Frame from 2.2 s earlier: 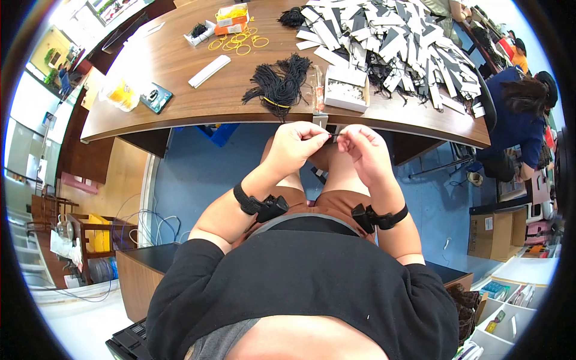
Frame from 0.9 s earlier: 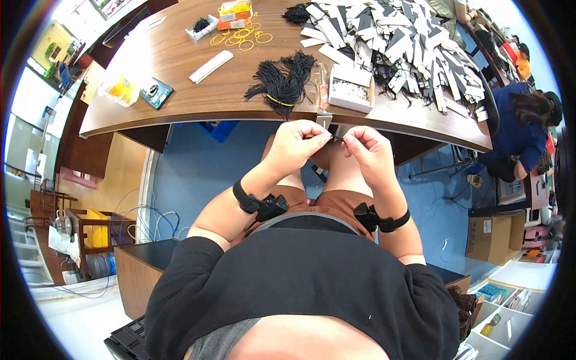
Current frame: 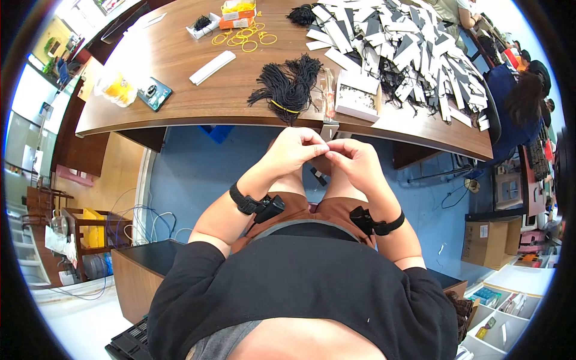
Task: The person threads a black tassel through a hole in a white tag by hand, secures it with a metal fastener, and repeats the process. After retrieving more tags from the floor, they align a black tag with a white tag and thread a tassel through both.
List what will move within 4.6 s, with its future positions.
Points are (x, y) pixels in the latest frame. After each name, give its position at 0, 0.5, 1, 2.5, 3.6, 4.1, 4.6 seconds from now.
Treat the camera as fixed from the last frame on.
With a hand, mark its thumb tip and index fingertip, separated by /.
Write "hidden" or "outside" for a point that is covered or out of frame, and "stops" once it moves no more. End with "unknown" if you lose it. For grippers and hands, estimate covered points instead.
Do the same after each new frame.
white paper tag: (328, 132) (328, 132) (328, 132) (323, 135) (321, 154) (322, 155) (317, 161)
left hand: (325, 149)/(325, 149) (318, 147)/(314, 146) (327, 143)/(323, 141) (326, 147)/(328, 149) (322, 157)/(324, 157) (314, 158)/(316, 160) (315, 149)/(317, 155)
right hand: (329, 154)/(327, 149) (343, 143)/(343, 145) (339, 139)/(338, 141) (336, 140)/(333, 129) (330, 155)/(334, 152) (348, 136)/(345, 137) (320, 168)/(313, 143)

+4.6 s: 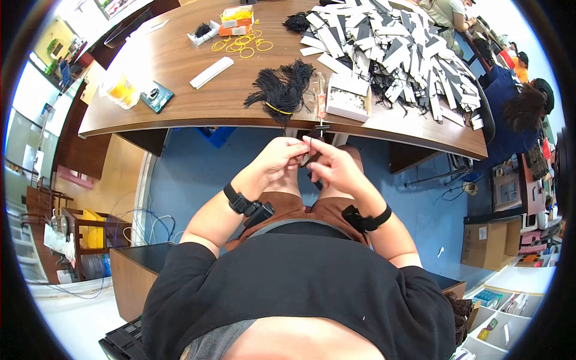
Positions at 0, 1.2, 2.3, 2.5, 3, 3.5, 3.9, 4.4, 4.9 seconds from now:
white paper tag: (307, 157) (303, 169) hidden hidden hidden hidden hidden hidden hidden
black tassel string: (307, 148) (320, 149) hidden hidden hidden hidden hidden hidden hidden
stack of white tags: (212, 73) (212, 73) (240, 87) stops
white paper tag: hidden hidden (242, 70) (322, 131) (320, 153) (319, 150) (312, 150) hidden hidden
black tassel string: hidden hidden hidden hidden hidden hidden hidden (274, 107) (294, 133)
left hand: (306, 147)/(309, 153) (306, 150)/(310, 144) (236, 97)/(225, 77) (308, 157)/(305, 126) (316, 144)/(316, 142) (315, 141)/(315, 139) (309, 140)/(303, 140) (295, 147)/(297, 151) (284, 126)/(304, 130)
right hand: (311, 165)/(305, 142) (325, 166)/(329, 162) (342, 130)/(337, 126) (326, 133)/(321, 128) (321, 152)/(325, 152) (320, 150)/(326, 153) (303, 131)/(309, 130) (279, 106)/(283, 106) (303, 141)/(304, 140)

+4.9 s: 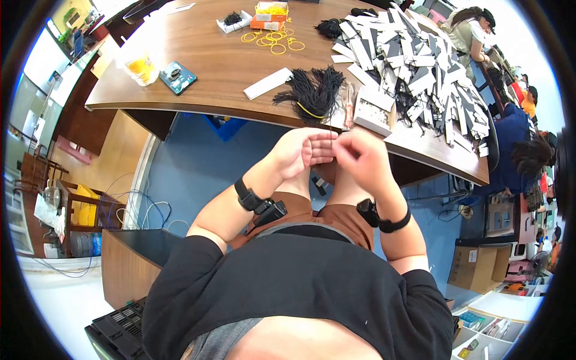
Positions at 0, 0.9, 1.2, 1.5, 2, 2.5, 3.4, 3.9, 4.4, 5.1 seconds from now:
black tassel string: (331, 138) (349, 145) (342, 165) (330, 181) (348, 155) (351, 155) (351, 152) (351, 153) (353, 142) (347, 130)
left hand: (316, 129)/(335, 136) (334, 150)/(329, 155) (339, 146)/(354, 159) (340, 142)/(343, 150) (355, 163)/(352, 179) (351, 155)/(363, 150) (354, 154)/(357, 170) (356, 159)/(355, 172) (353, 147)/(354, 153) (347, 139)/(348, 143)
right hand: (339, 147)/(339, 147) (356, 151)/(356, 151) (336, 187)/(340, 185) (328, 199)/(333, 196) (361, 155)/(353, 153) (351, 165)/(351, 161) (359, 155)/(356, 153) (355, 153)/(353, 153) (374, 123)/(375, 125) (388, 99)/(389, 96)

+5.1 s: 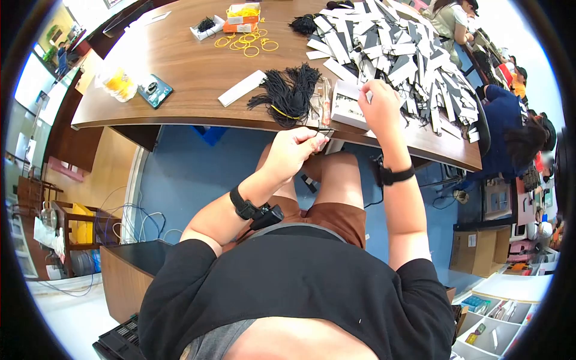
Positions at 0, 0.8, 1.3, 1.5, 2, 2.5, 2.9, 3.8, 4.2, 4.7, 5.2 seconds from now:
black tassel string: (322, 130) (329, 136) (326, 141) (326, 143) (327, 147) (325, 152) (327, 149) (328, 153) (323, 154) (322, 159) (322, 153)
left hand: (322, 139)/(325, 143) (326, 146)/(329, 146) (327, 150)/(325, 149) (324, 151)/(325, 150) (324, 152)/(325, 155) (321, 153)/(319, 154) (318, 148)/(314, 154) (322, 151)/(324, 153) (316, 141)/(320, 145) (315, 149)/(317, 155) (324, 159)/(323, 154)
right hand: (366, 93)/(367, 89) (342, 137)/(336, 134) (332, 143)/(329, 140) (333, 144)/(328, 139) (334, 151)/(332, 141) (332, 159)/(337, 156) (341, 154)/(344, 150) (333, 160)/(338, 156) (334, 163)/(336, 159) (334, 164)/(339, 161) (336, 156)/(340, 153)

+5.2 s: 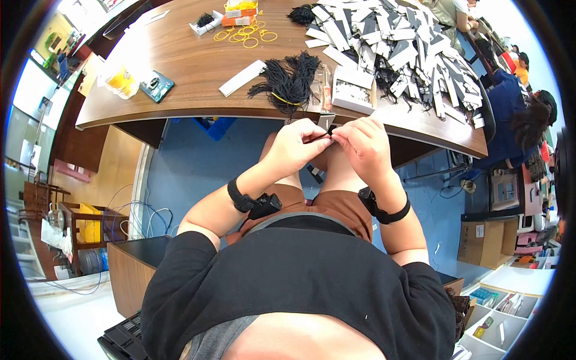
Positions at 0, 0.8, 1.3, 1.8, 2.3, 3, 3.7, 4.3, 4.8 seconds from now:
black tassel string: (323, 136) (323, 144) (324, 142) (330, 135) (335, 134) (349, 138) (344, 136) (346, 137) (324, 139)
left hand: (325, 143)/(324, 138) (325, 147)/(326, 141) (326, 147)/(324, 141) (328, 138)/(325, 138) (332, 138)/(335, 137) (338, 140)/(341, 138) (337, 138)/(338, 138) (331, 137)/(332, 138) (324, 135)/(325, 142)
right hand: (337, 138)/(340, 135) (334, 142)/(332, 147) (332, 138)/(333, 148) (334, 138)/(335, 134) (342, 140)/(344, 134) (366, 135)/(360, 128) (348, 146)/(349, 132) (358, 139)/(360, 137) (325, 144)/(325, 134)

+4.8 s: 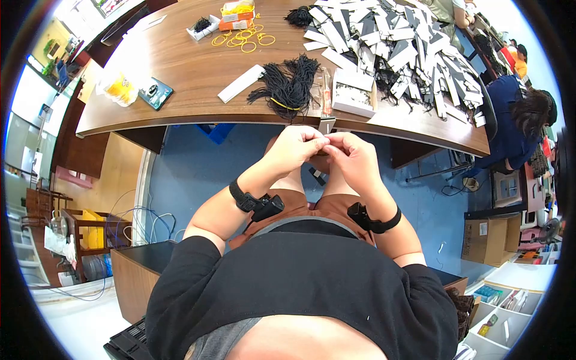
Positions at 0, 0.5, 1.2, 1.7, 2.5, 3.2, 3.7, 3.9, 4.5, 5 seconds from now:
white paper tag: (326, 127) (326, 127) (326, 127) (324, 130) (321, 147) (324, 150) (327, 155) (328, 140) (319, 153) (314, 148)
black tassel string: (325, 144) (330, 144) (332, 142) (328, 139) (323, 142) (325, 137) (331, 134) (329, 137) (325, 139) (349, 130)
left hand: (325, 140)/(326, 147) (321, 140)/(322, 138) (326, 143)/(327, 143) (324, 142)/(327, 142) (321, 143)/(323, 147) (312, 151)/(314, 153) (313, 155)/(311, 158) (314, 150)/(312, 154) (308, 147)/(313, 137) (320, 163)/(322, 146)
right hand: (326, 150)/(326, 139) (336, 146)/(334, 146) (337, 141)/(339, 137) (334, 134)/(333, 120) (329, 144)/(331, 140) (342, 129)/(338, 133) (354, 127)/(348, 124) (339, 141)/(326, 123) (327, 144)/(320, 144) (375, 123)/(370, 116)

